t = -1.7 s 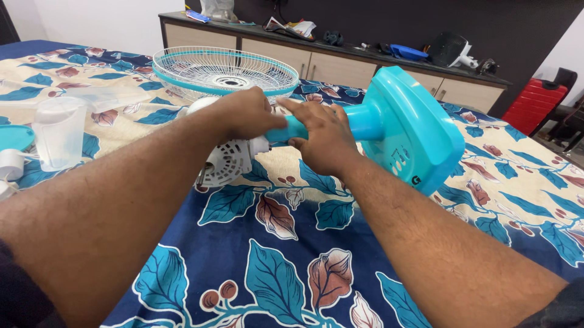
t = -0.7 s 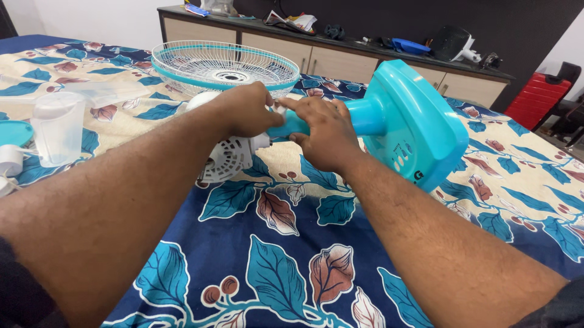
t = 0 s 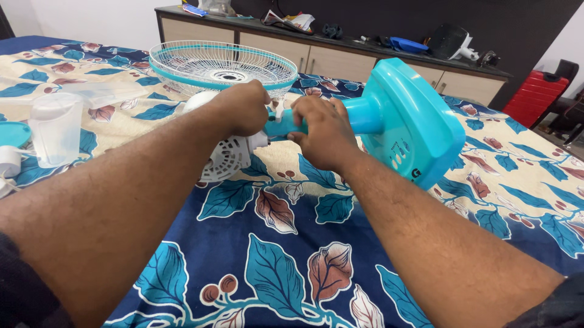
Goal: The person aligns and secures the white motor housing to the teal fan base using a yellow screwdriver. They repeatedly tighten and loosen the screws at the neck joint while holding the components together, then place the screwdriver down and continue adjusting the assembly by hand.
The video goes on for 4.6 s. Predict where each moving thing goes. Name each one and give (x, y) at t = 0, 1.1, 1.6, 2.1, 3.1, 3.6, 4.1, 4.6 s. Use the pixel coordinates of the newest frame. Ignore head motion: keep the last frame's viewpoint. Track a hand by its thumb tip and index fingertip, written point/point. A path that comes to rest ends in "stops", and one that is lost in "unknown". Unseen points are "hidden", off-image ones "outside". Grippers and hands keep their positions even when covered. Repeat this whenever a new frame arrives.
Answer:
teal table fan body with white motor: (358, 116) (352, 128) (352, 128) (345, 121) (350, 128) (346, 134) (345, 127) (370, 144)
left hand: (264, 113)/(264, 100) (252, 101)/(257, 82) (153, 128)/(126, 112) (156, 166)/(149, 155) (155, 122)/(166, 121) (150, 119)/(162, 120) (146, 125)/(160, 128) (151, 161)/(168, 163)
right hand: (289, 139)/(292, 115) (297, 160)/(306, 131) (358, 173)/(391, 145) (398, 180)/(441, 169) (417, 172)/(456, 167) (414, 174)/(457, 168) (412, 159)/(451, 146) (450, 174)/(515, 160)

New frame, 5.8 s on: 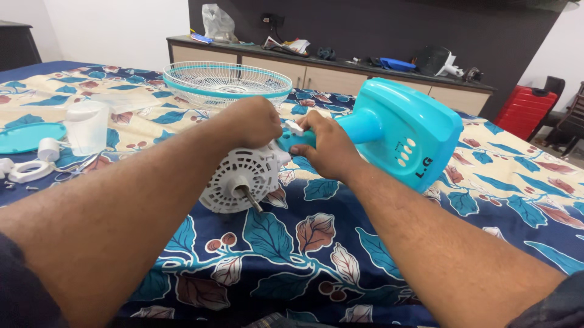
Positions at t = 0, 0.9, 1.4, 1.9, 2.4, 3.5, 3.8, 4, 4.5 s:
left hand: (275, 134)/(273, 133) (273, 132)/(272, 134) (269, 140)/(283, 125) (274, 137)/(275, 129) (270, 138)/(278, 122) (268, 141)/(275, 137) (267, 139)/(266, 138) (265, 136)/(265, 136) (270, 138)/(275, 129)
right hand: (291, 152)/(302, 131) (297, 152)/(306, 128) (293, 151)/(297, 125) (296, 150)/(304, 141) (292, 153)/(301, 142) (296, 155)/(303, 130) (295, 154)/(298, 128) (294, 150)/(307, 119) (294, 150)/(310, 130)

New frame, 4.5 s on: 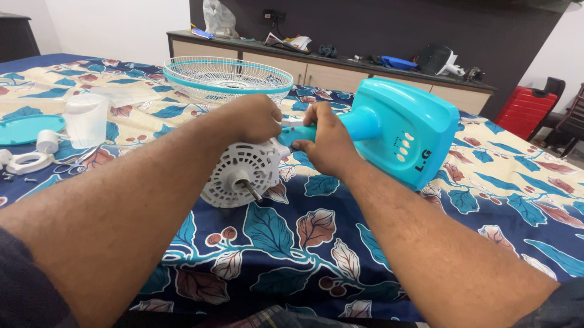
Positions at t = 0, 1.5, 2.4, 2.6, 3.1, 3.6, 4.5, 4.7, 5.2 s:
yellow screwdriver: hidden hidden hidden hidden hidden hidden (122, 152) (86, 141) (85, 156)
left hand: (271, 132)/(275, 123) (270, 133)/(277, 118) (270, 136)/(288, 123) (270, 135)/(278, 116) (226, 72)/(228, 65) (186, 136)/(176, 121) (112, 163)/(101, 162) (80, 155)/(67, 155) (74, 172)/(59, 170)
right hand: (295, 144)/(311, 124) (292, 147)/(300, 135) (293, 146)/(294, 114) (293, 147)/(300, 137) (308, 167)/(318, 142) (328, 158)/(336, 164) (317, 170)/(328, 173) stops

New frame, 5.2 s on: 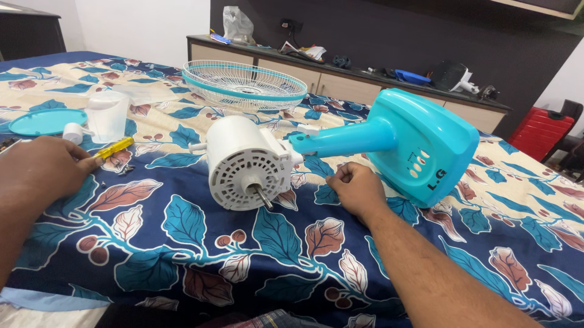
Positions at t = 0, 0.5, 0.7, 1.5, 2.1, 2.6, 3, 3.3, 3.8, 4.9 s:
teal table fan body with white motor: (363, 137) (363, 137) (363, 137) (372, 138) (365, 137) (375, 132) (368, 138) (374, 129) (371, 139) (373, 142)
yellow screwdriver: (105, 153) (152, 144) (159, 148) (146, 157) (135, 164) stops
left hand: (93, 168)/(78, 165) (145, 149)/(133, 148) (155, 151)/(135, 150) (287, 151)/(280, 154) (286, 151)/(283, 150) (221, 149)/(220, 121) (205, 140)/(206, 143) (199, 141)/(192, 153) (202, 142)/(194, 160) (201, 144)/(196, 162)
right hand: (328, 181)/(338, 184) (327, 181)/(337, 185) (327, 181)/(337, 185) (313, 143)/(311, 128) (293, 132)/(303, 121) (308, 140)/(299, 129) (294, 132)/(303, 116) (304, 139)/(296, 131) (311, 128)/(309, 120) (301, 140)/(307, 132)

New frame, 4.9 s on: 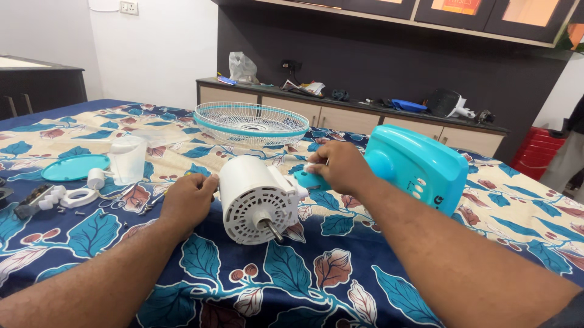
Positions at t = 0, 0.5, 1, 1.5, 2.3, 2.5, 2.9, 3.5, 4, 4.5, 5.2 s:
right hand: (306, 170)/(312, 162) (324, 172)/(316, 144) (317, 186)/(322, 158) (317, 187)/(321, 151) (314, 187)/(317, 180) (313, 186)/(318, 163) (309, 189)/(322, 177) (310, 187)/(312, 176) (312, 188)/(320, 164) (310, 188)/(322, 176) (312, 190)/(312, 170)

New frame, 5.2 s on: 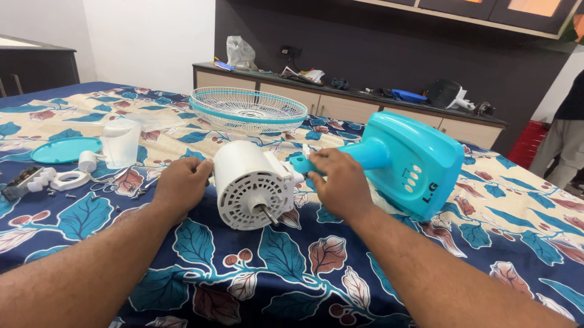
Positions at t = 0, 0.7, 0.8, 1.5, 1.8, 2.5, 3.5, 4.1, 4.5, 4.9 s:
teal table fan body with white motor: (365, 155) (366, 154) (363, 154) (366, 151) (365, 149) (364, 151) (342, 157) (340, 152) (338, 159) (336, 154)
yellow screwdriver: (149, 184) (149, 184) (149, 184) (149, 184) (149, 184) (149, 184) (218, 122) (335, 125) stops
left hand: (209, 161)/(205, 178) (210, 162)/(206, 178) (210, 162)/(206, 178) (208, 161)/(204, 177) (209, 161)/(205, 177) (208, 159)/(202, 168) (210, 132)/(204, 134) (318, 151)/(305, 146) (307, 136)/(308, 129) (315, 146)/(312, 124)
right hand: (309, 178)/(308, 157) (310, 178)/(317, 154) (308, 177)/(310, 169) (305, 164)/(305, 144) (304, 153)/(301, 148) (304, 152)/(301, 143) (319, 116)/(317, 115) (330, 132)/(336, 129) (326, 138)/(333, 138) (327, 137)/(334, 138)

